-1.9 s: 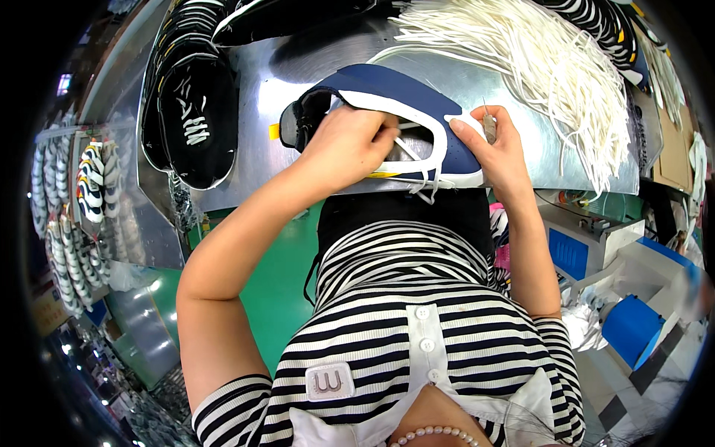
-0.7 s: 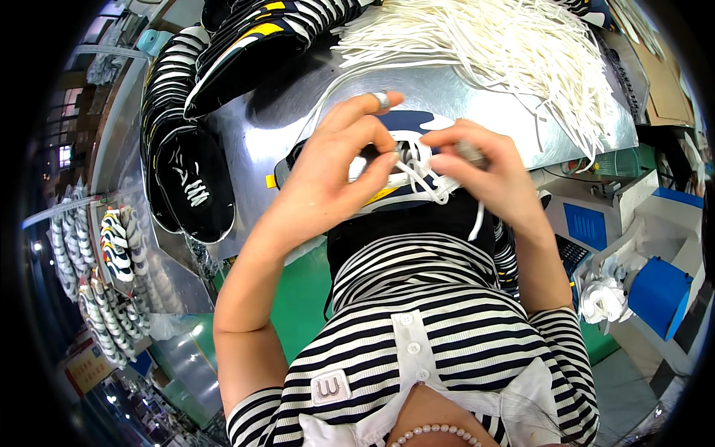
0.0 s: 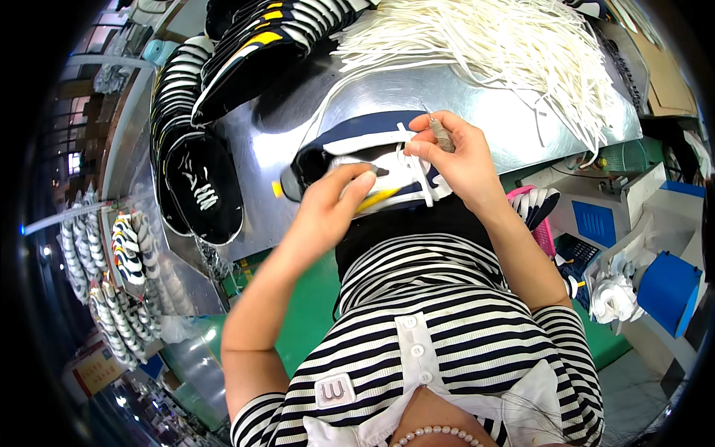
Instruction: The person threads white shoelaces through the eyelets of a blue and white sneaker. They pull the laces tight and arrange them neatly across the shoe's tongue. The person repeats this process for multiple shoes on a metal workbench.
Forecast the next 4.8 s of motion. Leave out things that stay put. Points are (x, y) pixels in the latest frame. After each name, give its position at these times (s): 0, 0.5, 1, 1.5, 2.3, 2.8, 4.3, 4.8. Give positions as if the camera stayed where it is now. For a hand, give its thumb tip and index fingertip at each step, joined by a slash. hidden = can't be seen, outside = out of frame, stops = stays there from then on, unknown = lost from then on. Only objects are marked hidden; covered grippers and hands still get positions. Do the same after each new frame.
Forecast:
white shoelace: (417, 170) (422, 194) (419, 186) (402, 172) (400, 165) (402, 163) (396, 159) (394, 193)
lacing awl with wrapped handle: (440, 134) (421, 153) (443, 161) (422, 141) (392, 114) (392, 111) hidden (395, 177)
left hand: (373, 167)/(376, 166) (394, 161)/(392, 159) (393, 170)/(394, 170) (376, 153)/(380, 165) (366, 161)/(359, 157) (379, 144)/(380, 149) (392, 191)/(384, 182) (391, 206)/(381, 200)
right hand: (411, 144)/(412, 129) (404, 162)/(411, 139) (420, 163)/(425, 158) (420, 118)/(419, 116) (395, 114)/(397, 101) (395, 112)/(400, 98) (403, 183)/(411, 169) (389, 188)/(381, 173)

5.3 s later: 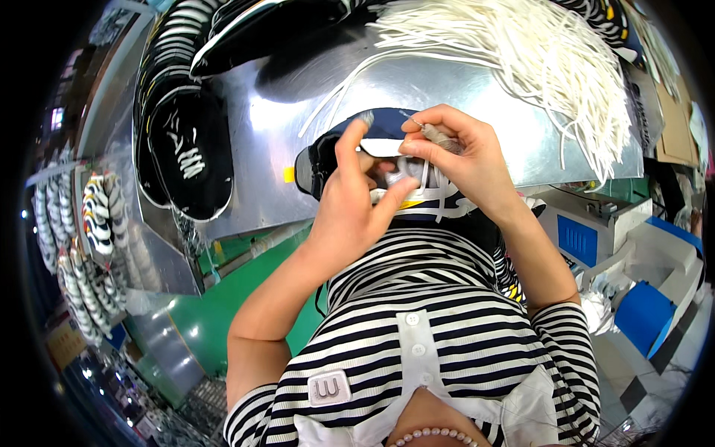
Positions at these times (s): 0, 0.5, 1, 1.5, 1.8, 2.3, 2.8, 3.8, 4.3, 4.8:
blue and white sneaker upper: (389, 162) (383, 161) (383, 148) (394, 146) (402, 144) (394, 125) (391, 130) (395, 130) (395, 132) (393, 136)
white shoelace: (425, 177) (426, 175) (419, 177) (422, 153) (423, 150) (431, 154) (424, 135) (427, 136) (429, 184) (429, 154)
lacing awl with wrapped handle: (436, 135) (443, 134) (416, 147) (478, 147) (494, 168) (442, 249) (463, 136) (453, 170) (427, 176) (427, 144)
left hand: (414, 185)/(372, 125) (405, 156)/(383, 137) (398, 164)/(388, 136) (388, 143)/(376, 117) (403, 190)/(387, 148) (404, 152)/(401, 134) (423, 163)/(408, 136) (426, 166)/(413, 157) (411, 176)/(410, 174) (411, 176)/(410, 169)
right hand: (410, 143)/(409, 124) (438, 136)/(433, 121) (416, 152)/(422, 139) (459, 151)/(467, 136) (475, 164)/(472, 164) (423, 248)/(420, 241) (434, 129)/(437, 124) (441, 168)/(445, 164) (447, 168)/(433, 148) (496, 71)/(487, 47)

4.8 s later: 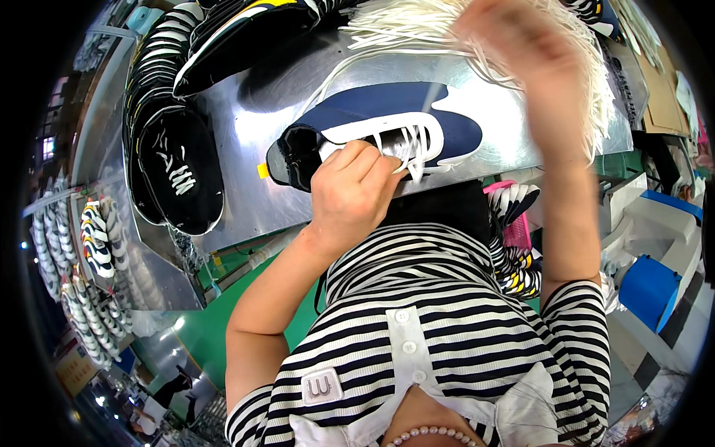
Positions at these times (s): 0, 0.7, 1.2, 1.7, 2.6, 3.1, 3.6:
blue and white sneaker upper: (374, 134) (359, 142) (365, 140) (362, 146) (366, 139) (365, 137) (360, 141)
white shoelace: (409, 149) (394, 144) (396, 149) (397, 163) (386, 140) (383, 135) (380, 137)
lacing awl with wrapped handle: (408, 139) (405, 101) (434, 141) (432, 141) (426, 141) (463, 174) (417, 151)
left hand: (396, 173)/(393, 165) (388, 133)/(352, 111) (383, 144)/(360, 130) (371, 158)/(354, 134) (378, 126)/(358, 103) (369, 164)/(341, 126) (378, 171)/(359, 154)
right hand: (468, 60)/(457, 37) (382, 114)/(382, 110) (414, 142)/(421, 134) (404, 148)/(409, 132) (400, 156)/(397, 149) (424, 180)/(420, 171) (384, 154)/(388, 156)

